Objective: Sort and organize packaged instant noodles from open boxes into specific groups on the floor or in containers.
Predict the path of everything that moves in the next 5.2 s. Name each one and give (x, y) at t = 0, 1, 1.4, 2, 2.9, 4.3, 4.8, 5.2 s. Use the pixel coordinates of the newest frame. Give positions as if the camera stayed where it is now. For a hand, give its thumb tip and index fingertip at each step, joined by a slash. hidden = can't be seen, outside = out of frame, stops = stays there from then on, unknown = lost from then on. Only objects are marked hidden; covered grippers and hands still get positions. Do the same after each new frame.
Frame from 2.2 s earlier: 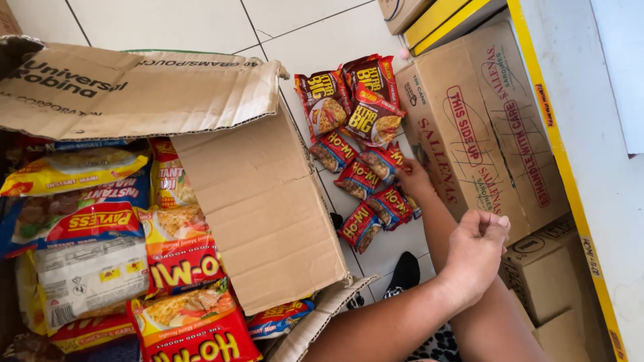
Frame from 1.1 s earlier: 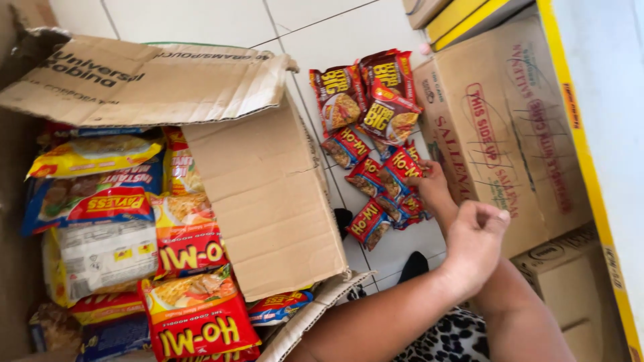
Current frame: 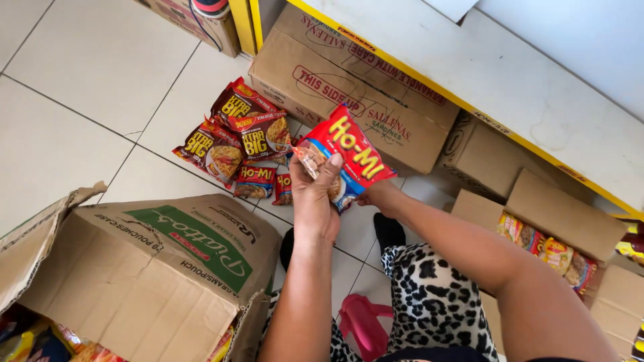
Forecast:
red and blue Ho-Mi noodle packet: (342, 159) (322, 154) (328, 153) (418, 176) (544, 290) (517, 298) (509, 303) (509, 302)
red and blue Ho-Mi noodle packet: (318, 184) (338, 200) (357, 192) (413, 209) (564, 283) (518, 259) (532, 256) (534, 256)
left hand: (332, 158)/(309, 145) (315, 161)/(297, 149) (342, 173)/(317, 158) (429, 198)/(406, 174) (537, 302)/(530, 275) (506, 285)/(517, 268) (495, 287)/(500, 274) (496, 287)/(501, 275)
right hand: (347, 179)/(345, 182) (333, 176)/(329, 165) (398, 180)/(390, 168) (472, 219)/(457, 198) (598, 302)/(604, 297) (533, 264)/(534, 244) (517, 273)/(530, 258) (517, 272)/(530, 259)

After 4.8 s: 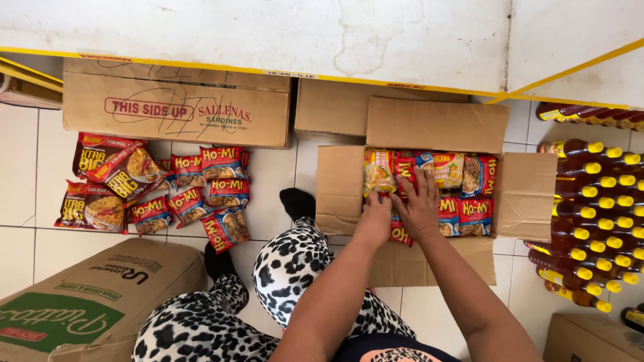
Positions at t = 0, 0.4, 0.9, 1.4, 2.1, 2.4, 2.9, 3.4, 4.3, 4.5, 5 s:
red and blue Ho-Mi noodle packet: (399, 227) (399, 226) (393, 221) (386, 216) (368, 218) (387, 208) (387, 208) (387, 208) hidden hidden hidden
small cardboard box of noodles: (430, 195) (430, 195) (430, 195) (430, 195) (416, 206) (429, 202) (433, 184) (425, 183) (423, 184) (428, 188) (424, 174)
left hand: (383, 217)/(385, 202) (383, 217)/(387, 202) (383, 216)/(383, 197) (359, 213)/(356, 186) (343, 212)/(325, 194) (340, 205)/(315, 190) (348, 193)/(308, 178) (340, 183)/(302, 180) (362, 236)/(384, 210) (359, 236)/(383, 211) (384, 224)/(373, 193)
right hand: (393, 196)/(400, 176) (393, 195)/(400, 176) (391, 222)/(393, 202) (387, 226)/(392, 203) (365, 243)/(361, 227) (396, 245)/(394, 227) (496, 253)/(524, 253) (557, 229)/(536, 219) (492, 251)/(466, 222) (493, 270)/(473, 231) (490, 210)/(491, 221)

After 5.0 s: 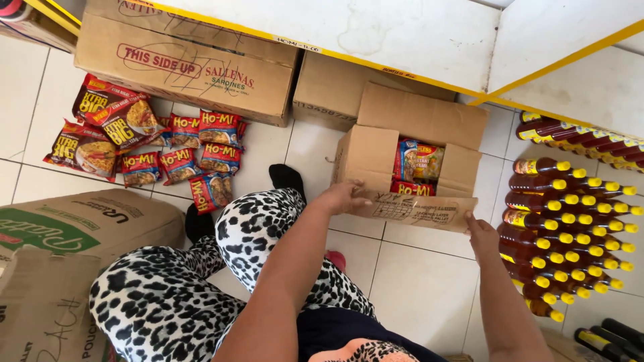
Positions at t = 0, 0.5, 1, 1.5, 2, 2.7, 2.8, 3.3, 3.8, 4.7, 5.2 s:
small cardboard box of noodles: (411, 173) (409, 172) (395, 168) (387, 166) (397, 176) (394, 176) (396, 177) (400, 179) (395, 183) (401, 182) (400, 185)
left hand: (366, 208)/(360, 179) (377, 198)/(389, 181) (377, 195)/(383, 174) (367, 190)/(346, 154) (361, 188)/(364, 178) (354, 153)/(350, 126) (350, 154)/(344, 128) (357, 161)/(347, 141) (359, 166)/(359, 145) (343, 226)/(367, 194) (338, 218)/(365, 197)
right hand: (467, 213)/(467, 226) (455, 205)/(454, 192) (404, 124)/(405, 97) (398, 120)/(412, 86) (407, 178)/(409, 177) (396, 191)/(401, 176) (397, 190)/(401, 176) (399, 186)/(405, 175) (396, 209)/(399, 198) (418, 216)/(446, 201) (457, 206)/(459, 204)

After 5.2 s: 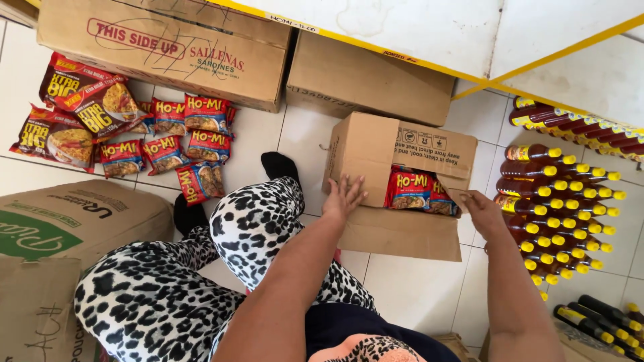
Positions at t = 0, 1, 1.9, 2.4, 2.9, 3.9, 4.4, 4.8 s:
small cardboard box of noodles: (402, 176) (414, 165) (419, 151) (405, 152) (405, 151) (260, 239) (256, 240) (225, 229)
left hand: (339, 213)/(367, 190) (371, 195)/(389, 178) (400, 213)/(430, 191) (405, 221)/(435, 209) (396, 225)/(428, 205) (331, 163)/(314, 141) (309, 170)/(319, 140) outside
right hand: (461, 198)/(463, 196) (463, 195)/(465, 194) (475, 188)/(477, 190) (467, 188)/(470, 188) (479, 199)/(483, 196) (399, 199)/(431, 194) (386, 195)/(416, 184) unknown

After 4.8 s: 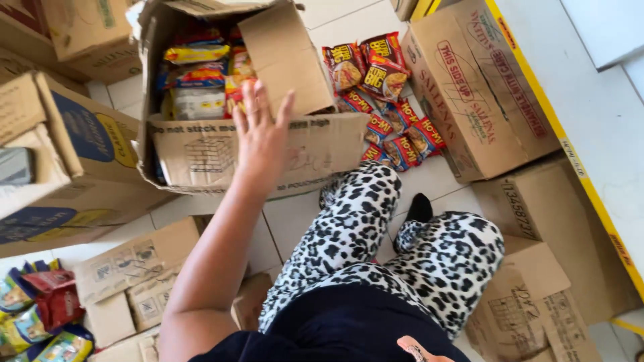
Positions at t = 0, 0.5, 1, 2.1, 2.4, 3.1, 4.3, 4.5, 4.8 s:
large worn Piattos cardboard box: (236, 101) (251, 120) (260, 123) (264, 113) (259, 106) (235, 132) stops
red and blue Ho-Mi noodle packet: (401, 152) (401, 152) (401, 152) (401, 152) (401, 152) (401, 152) (409, 151) (404, 144) (403, 118)
left hand: (299, 152)/(294, 90) (283, 241)/(282, 208) (263, 210)/(282, 177) (305, 168)/(297, 142) (228, 138)/(184, 115) (259, 105)/(247, 93) (410, 133)/(401, 129) (410, 135)/(394, 129) (411, 125)/(405, 131)

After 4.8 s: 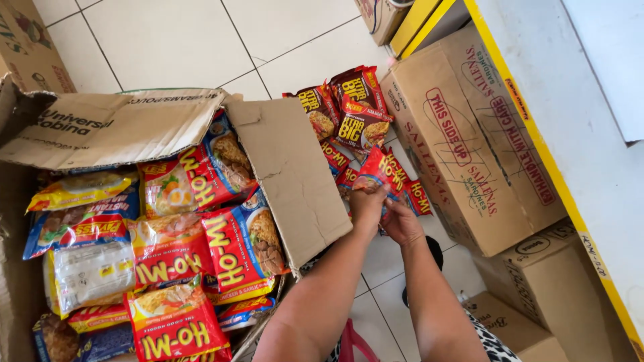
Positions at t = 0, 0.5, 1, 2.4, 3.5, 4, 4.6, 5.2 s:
red and blue Ho-Mi noodle packet: (379, 175) (349, 172) (388, 187) outside outside hidden hidden hidden
dark red Xtra Big noodle packet: (362, 126) (362, 126) (364, 167) outside outside outside outside outside
left hand: (391, 186)/(384, 193) (361, 179)/(345, 180) (406, 194)/(383, 182) outside outside outside outside outside
right hand: (390, 199)/(388, 184) (368, 151)/(373, 144) (398, 178)/(379, 167) outside/(156, 361) outside outside outside (397, 349)/(385, 332)

